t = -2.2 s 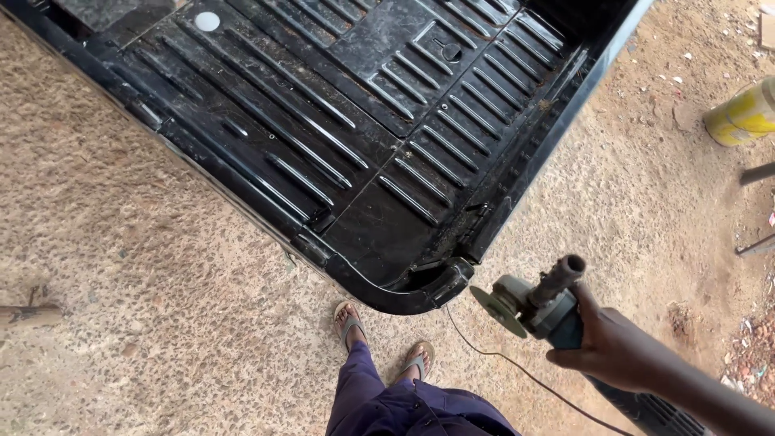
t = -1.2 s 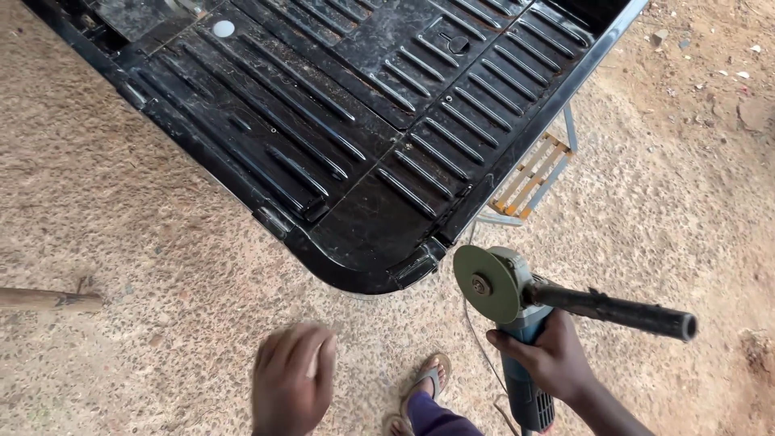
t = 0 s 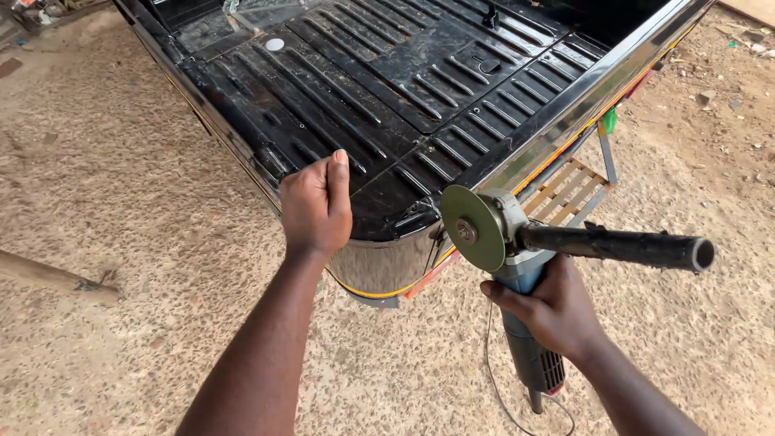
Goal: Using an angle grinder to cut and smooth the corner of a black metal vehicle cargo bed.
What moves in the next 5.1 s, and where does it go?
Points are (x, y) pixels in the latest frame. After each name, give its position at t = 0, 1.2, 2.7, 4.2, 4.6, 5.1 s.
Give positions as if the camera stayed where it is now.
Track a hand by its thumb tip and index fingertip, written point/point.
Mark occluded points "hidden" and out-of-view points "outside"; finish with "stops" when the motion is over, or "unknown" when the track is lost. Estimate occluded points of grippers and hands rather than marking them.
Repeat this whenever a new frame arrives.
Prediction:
angle grinder with green disc and long black side handle: (521, 264) (519, 269) (513, 277) (513, 279) (511, 280) (506, 284)
right hand: (486, 288)/(511, 250) (483, 288)/(505, 257) (482, 291)/(515, 251) (477, 292)/(506, 256) (475, 295)/(494, 264) (474, 295)/(502, 256)

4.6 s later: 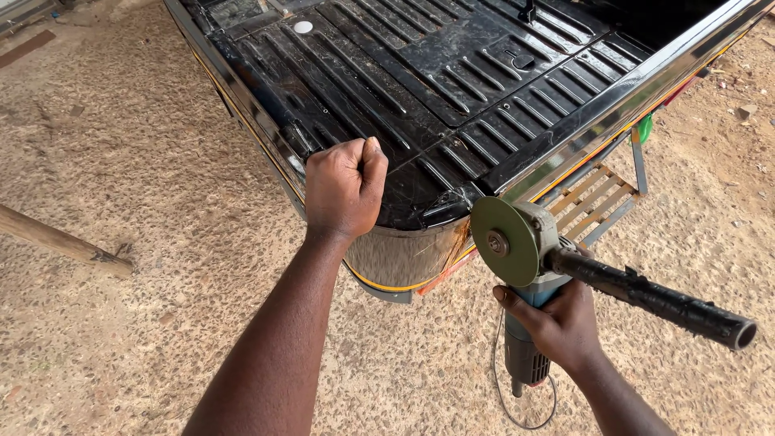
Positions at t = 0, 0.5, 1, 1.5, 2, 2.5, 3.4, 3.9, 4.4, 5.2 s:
angle grinder with green disc and long black side handle: (539, 282) (534, 286) (531, 289) (530, 289) (529, 291) (536, 293) (539, 307) (513, 318) (508, 319) (506, 317)
left hand: (377, 140)/(365, 181) (377, 140)/(365, 180) (377, 140)/(366, 182) (377, 140)/(366, 181) (378, 141)/(364, 182) (378, 141)/(365, 181) (378, 138)/(367, 178) (361, 128)/(360, 168) (354, 126)/(359, 161) (354, 126)/(360, 161)
right hand: (500, 295)/(521, 265) (498, 295)/(530, 257) (496, 296)/(539, 256) (497, 296)/(537, 259) (495, 299)/(538, 259) (501, 299)/(547, 256) (500, 310)/(546, 265) (474, 321)/(530, 280) (471, 322)/(529, 283) (468, 320)/(525, 285)

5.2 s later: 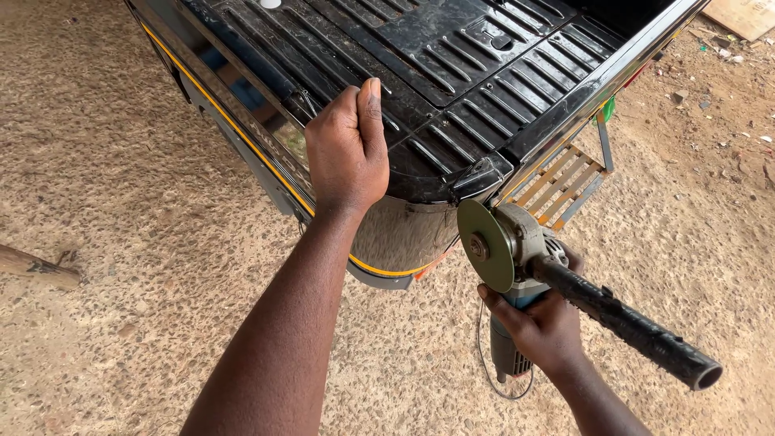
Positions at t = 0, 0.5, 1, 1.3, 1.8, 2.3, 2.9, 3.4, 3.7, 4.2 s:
angle grinder with green disc and long black side handle: (524, 287) (524, 285) (525, 284) (524, 283) (524, 283) (523, 284) (522, 287) (528, 282) (535, 277) (546, 256)
right hand: (487, 293)/(540, 253) (486, 290)/(539, 246) (484, 288)/(542, 246) (485, 287)/(543, 246) (485, 288)/(540, 248) (484, 289)/(539, 249) (484, 291)/(538, 251) (486, 285)/(541, 243) (494, 283)/(544, 240) (507, 274)/(537, 224)

